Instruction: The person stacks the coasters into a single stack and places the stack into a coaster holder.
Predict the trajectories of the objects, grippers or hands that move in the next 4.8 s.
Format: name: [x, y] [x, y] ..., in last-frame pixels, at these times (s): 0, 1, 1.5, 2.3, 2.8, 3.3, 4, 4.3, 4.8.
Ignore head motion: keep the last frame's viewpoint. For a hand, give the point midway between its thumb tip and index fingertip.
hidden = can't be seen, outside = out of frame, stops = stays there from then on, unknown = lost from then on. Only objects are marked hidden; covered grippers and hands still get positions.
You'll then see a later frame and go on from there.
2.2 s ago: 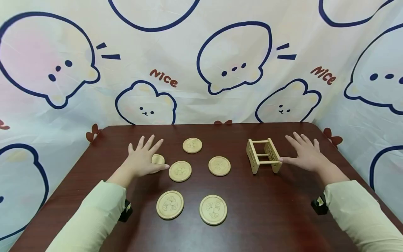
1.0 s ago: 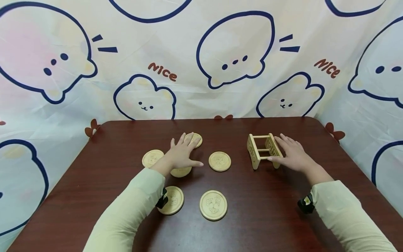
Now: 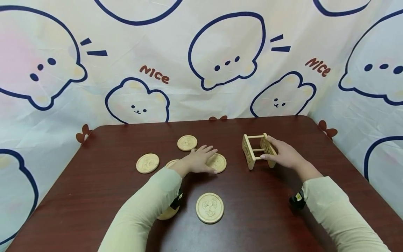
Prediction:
round wooden coaster: [216, 163] [216, 163] [213, 166] [208, 172] stops
left hand: [214, 160] [214, 163] [211, 165] [204, 172] [204, 173] [201, 170] [185, 168] [178, 169] [176, 169]

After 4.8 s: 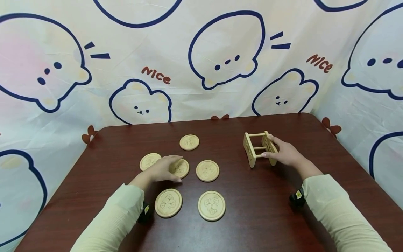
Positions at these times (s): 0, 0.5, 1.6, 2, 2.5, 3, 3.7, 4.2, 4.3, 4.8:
round wooden coaster: [178, 169] [178, 168] [178, 168] [179, 167] [186, 164] [196, 163] [207, 167] stops
left hand: [178, 168] [178, 168] [176, 168] [178, 168] [185, 163] [194, 164] [204, 166] [206, 168] unknown

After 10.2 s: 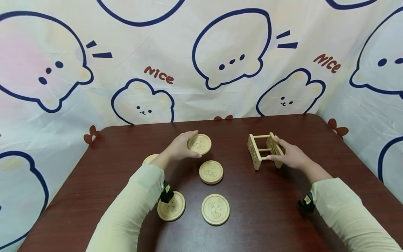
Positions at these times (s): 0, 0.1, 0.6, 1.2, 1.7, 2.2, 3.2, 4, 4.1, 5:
round wooden coaster: [199, 144] [200, 145] [201, 152] [205, 160] [208, 166] [210, 169] stops
left hand: [195, 142] [196, 144] [198, 150] [202, 158] [204, 164] [206, 167] [206, 168] [187, 159] unknown

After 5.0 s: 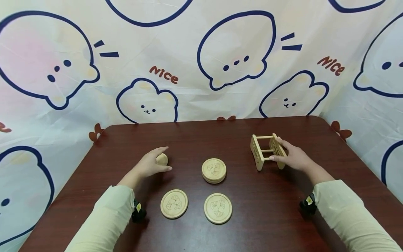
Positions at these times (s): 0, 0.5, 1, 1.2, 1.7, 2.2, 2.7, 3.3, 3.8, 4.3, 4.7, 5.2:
round wooden coaster: [158, 162] [158, 162] [158, 162] [157, 162] [158, 162] [158, 162] [161, 161] [170, 158] [179, 158] [188, 158] [194, 160] [199, 163]
left hand: [166, 157] [160, 159] [156, 159] [155, 159] [155, 160] [155, 160] [157, 160] [167, 158] [176, 158] [184, 157] [191, 160] [197, 163]

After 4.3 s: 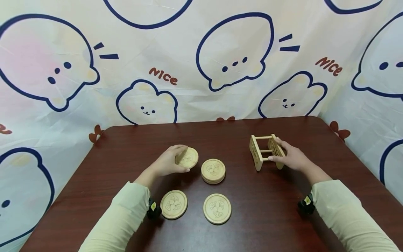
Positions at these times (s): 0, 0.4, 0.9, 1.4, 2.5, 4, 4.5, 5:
round wooden coaster: [187, 158] [193, 160] [199, 164] [206, 165] [214, 167] stops
left hand: [184, 158] [190, 160] [197, 163] [204, 165] [212, 167] [199, 168] [190, 173] [181, 184]

